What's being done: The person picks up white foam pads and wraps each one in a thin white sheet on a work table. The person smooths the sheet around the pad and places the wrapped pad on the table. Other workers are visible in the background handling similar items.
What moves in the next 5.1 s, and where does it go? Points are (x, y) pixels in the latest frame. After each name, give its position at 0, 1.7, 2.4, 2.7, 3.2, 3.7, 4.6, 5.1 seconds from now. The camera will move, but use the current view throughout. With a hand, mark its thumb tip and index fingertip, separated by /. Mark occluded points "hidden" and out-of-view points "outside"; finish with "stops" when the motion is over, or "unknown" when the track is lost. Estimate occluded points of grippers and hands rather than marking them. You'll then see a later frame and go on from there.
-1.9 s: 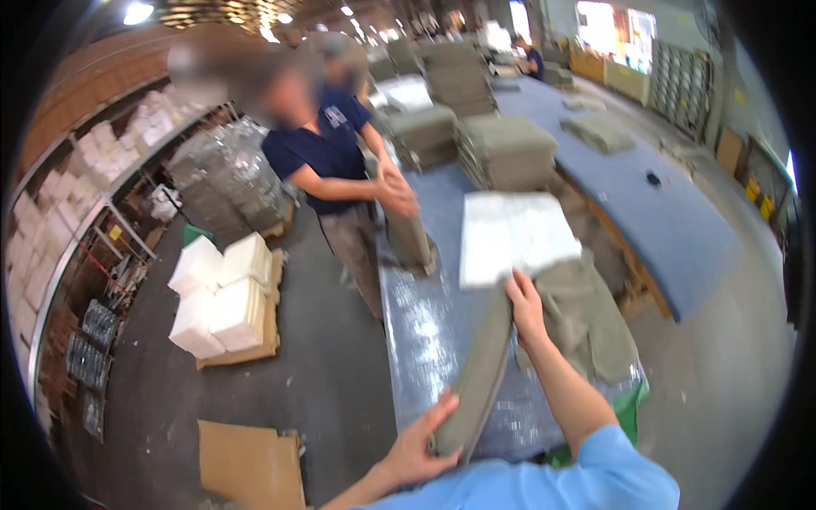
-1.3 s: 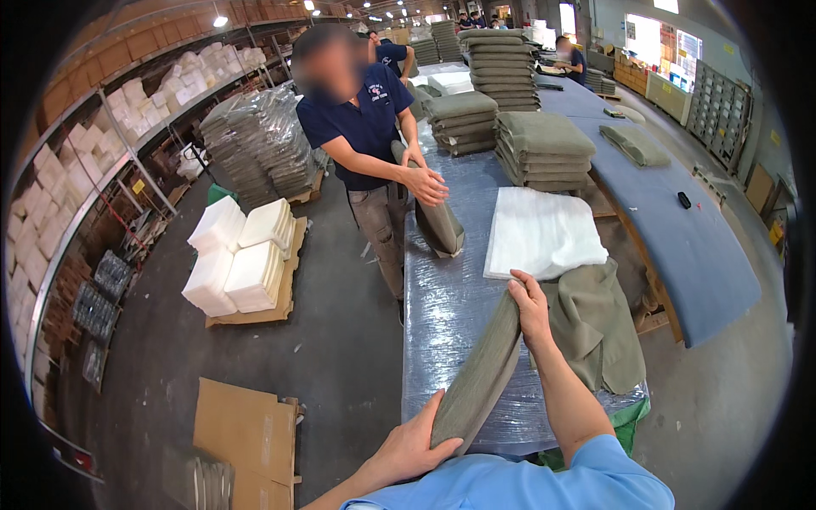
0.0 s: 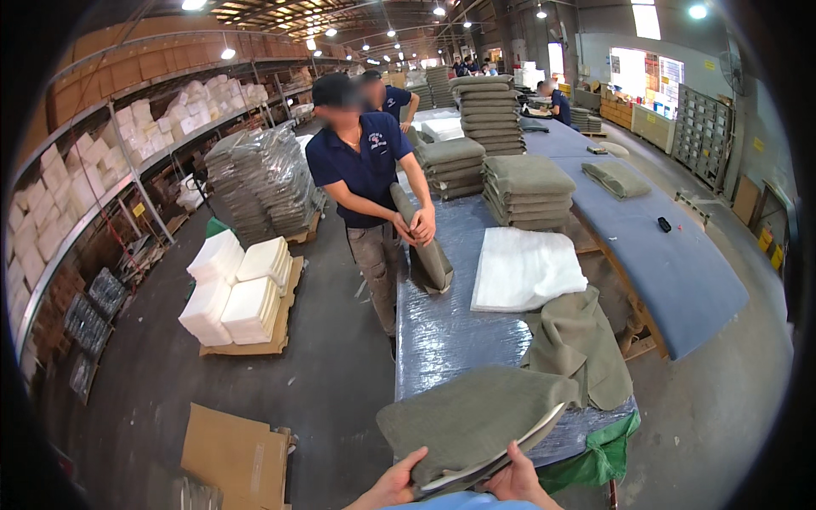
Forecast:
olive green fabric-covered cushion: (472, 423) (306, 452) (139, 478) (149, 484) (169, 497) stops
left hand: (424, 452)/(436, 452) outside unknown
right hand: (521, 437)/(492, 434) (331, 445)/(329, 443) (135, 477)/(143, 473) (156, 494)/(163, 493) (175, 504)/(182, 505) outside outside outside

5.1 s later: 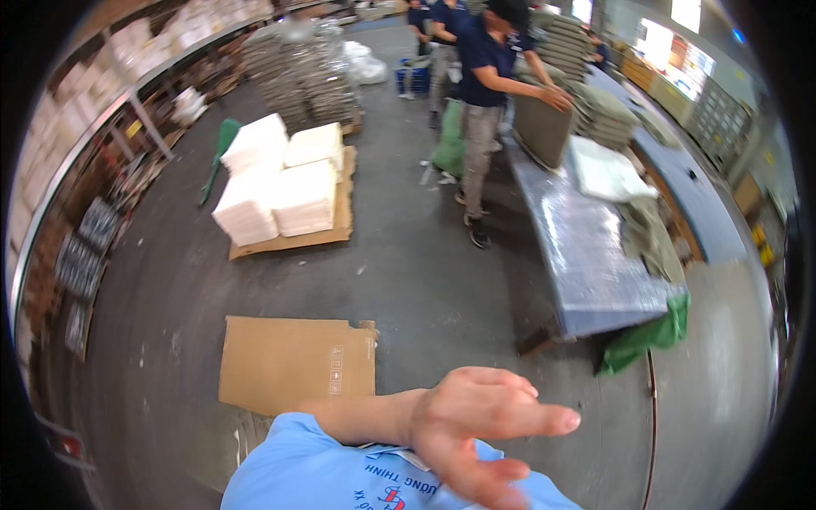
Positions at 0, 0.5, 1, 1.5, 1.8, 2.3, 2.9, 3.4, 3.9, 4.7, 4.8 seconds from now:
white foam pad: (255, 138) (255, 138) (255, 138) (255, 138) (255, 138) (255, 138) (284, 138) (283, 138) (281, 124) (315, 186) (321, 194)
left hand: (522, 473)/(546, 464) (438, 249)/(430, 244) (343, 353)/(351, 356) (314, 190)/(315, 197) (301, 170)/(303, 179) (287, 146)/(287, 158) (283, 148)/(286, 156) (281, 143)/(283, 150) (276, 118)/(283, 118) (294, 170)/(299, 179) (307, 175)/(314, 184)
right hand: (509, 462)/(510, 460) (539, 349)/(539, 355) (491, 204)/(491, 207) (412, 208)/(415, 212) (413, 174)/(415, 179) (368, 214)/(372, 220) (324, 188)/(332, 195) (311, 218)/(316, 228) (314, 216)/(320, 223) (322, 263)/(322, 273) (321, 272)/(322, 276)

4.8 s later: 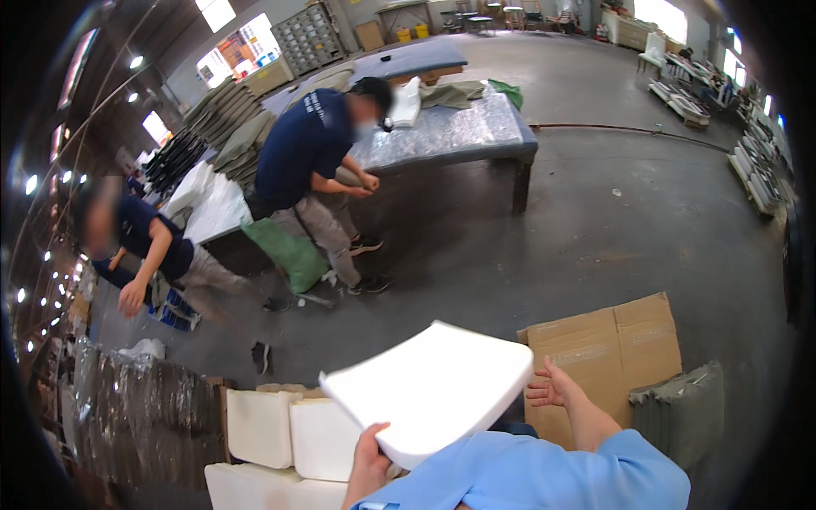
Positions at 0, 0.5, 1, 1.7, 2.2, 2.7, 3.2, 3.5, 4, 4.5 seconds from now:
white foam pad: (431, 386) (561, 270) (561, 143) (559, 127) (516, 122) (491, 127) (488, 127) (489, 128) (487, 123) (488, 131)
left hand: (384, 425)/(392, 419) (507, 288)/(513, 274) (471, 100)/(517, 109) (522, 103)/(526, 108) (486, 96)/(475, 101) (457, 139)/(449, 148) (473, 137)/(471, 149) (489, 144)/(479, 155) (485, 121)/(469, 118) (486, 123)/(476, 123)
right hand: (544, 357)/(532, 372) (629, 321)/(610, 319) (620, 234)/(607, 229) (604, 130)/(596, 139) (546, 120)/(540, 129) (546, 126)/(548, 131) (514, 117)/(514, 119) (513, 115)/(509, 112) (492, 116)/(481, 110) (462, 98)/(454, 96)

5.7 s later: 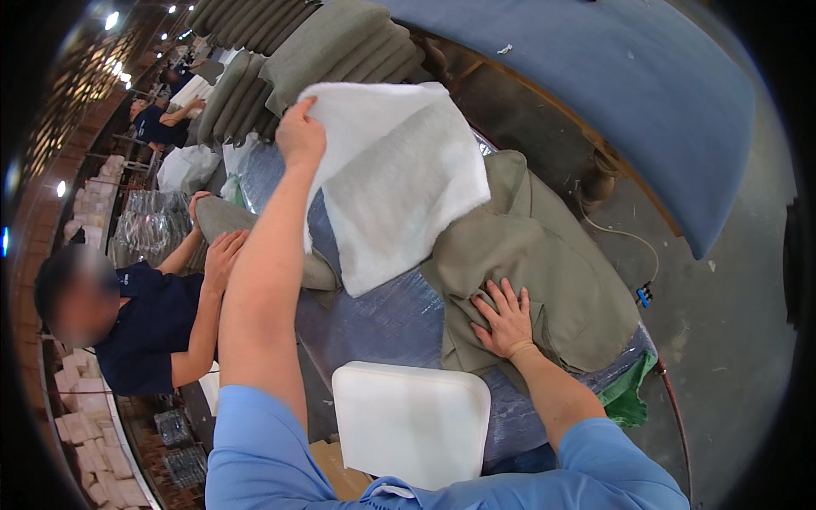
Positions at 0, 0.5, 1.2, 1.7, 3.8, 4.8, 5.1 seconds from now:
thin white batting sheet: (389, 159) (340, 98) (470, 369) (477, 368) (425, 395) (422, 397) (418, 397)
left hand: (306, 115)/(314, 97) (287, 87)/(320, 54) (436, 471)/(450, 455) (406, 397)/(387, 400) (345, 416)/(352, 413) (340, 419)/(340, 420) (340, 425)/(340, 426)
right hand: (476, 327)/(475, 298) (477, 326)/(476, 297) (509, 315)/(521, 292) (550, 375)/(546, 368) (495, 444)/(506, 434) (499, 451)/(506, 451) (487, 461)/(491, 462)

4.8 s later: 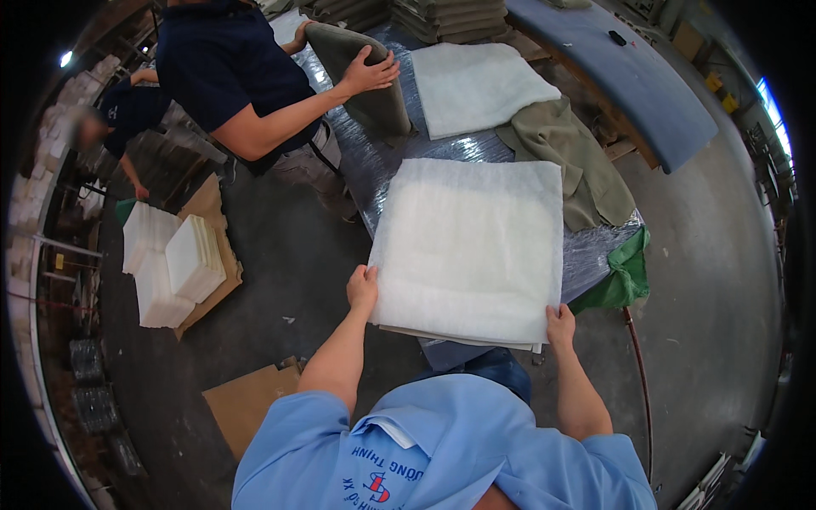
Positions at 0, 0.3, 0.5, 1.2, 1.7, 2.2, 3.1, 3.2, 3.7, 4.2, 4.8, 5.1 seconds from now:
left hand: (376, 264)/(370, 271) (372, 274)/(363, 284) (372, 273)/(366, 283) (376, 201)/(378, 215) (381, 185)/(378, 197) (383, 219)/(377, 230) (374, 262)/(368, 276) (371, 264)/(366, 278) (369, 266)/(367, 279) (379, 238)/(374, 253) (372, 221)/(371, 235) (390, 183)/(384, 195)
right hand: (547, 304)/(550, 308) (536, 318)/(537, 322) (542, 317)/(545, 320) (562, 231)/(558, 239) (555, 200)/(556, 210) (552, 244)/(553, 256) (546, 308)/(548, 311) (543, 310)/(544, 314) (552, 317)/(551, 322) (556, 265)/(559, 277) (564, 250)/(563, 260) (554, 205)/(554, 219)

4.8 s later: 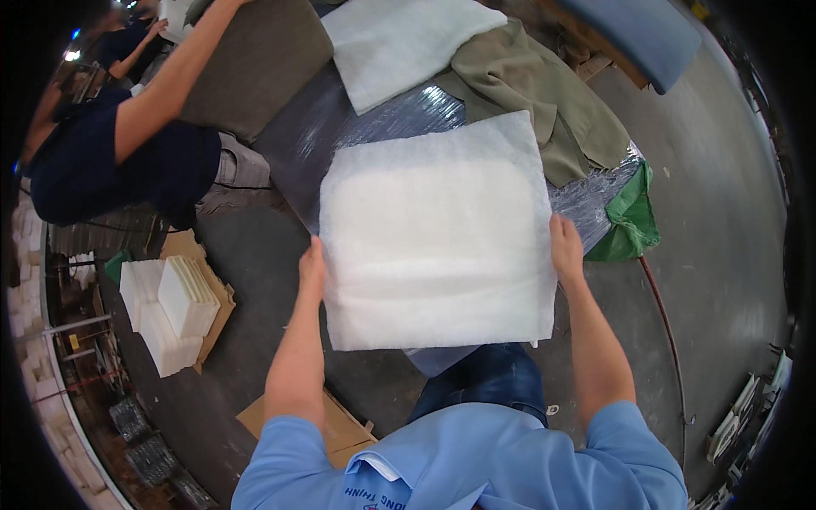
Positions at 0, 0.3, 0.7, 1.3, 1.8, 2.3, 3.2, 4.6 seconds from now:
left hand: (318, 233)/(327, 242) (328, 181)/(329, 193) (323, 188)/(327, 197) (318, 193)/(325, 200) (318, 204)/(320, 210) (328, 225)/(332, 230) (325, 283)/(334, 291) (521, 321)/(532, 290)
right hand: (553, 214)/(553, 223) (530, 159)/(535, 174) (539, 167)/(537, 181) (545, 178)/(538, 187) (546, 193)/(542, 206) (551, 206)/(546, 218) (546, 277)/(546, 291) (542, 281)/(539, 289)

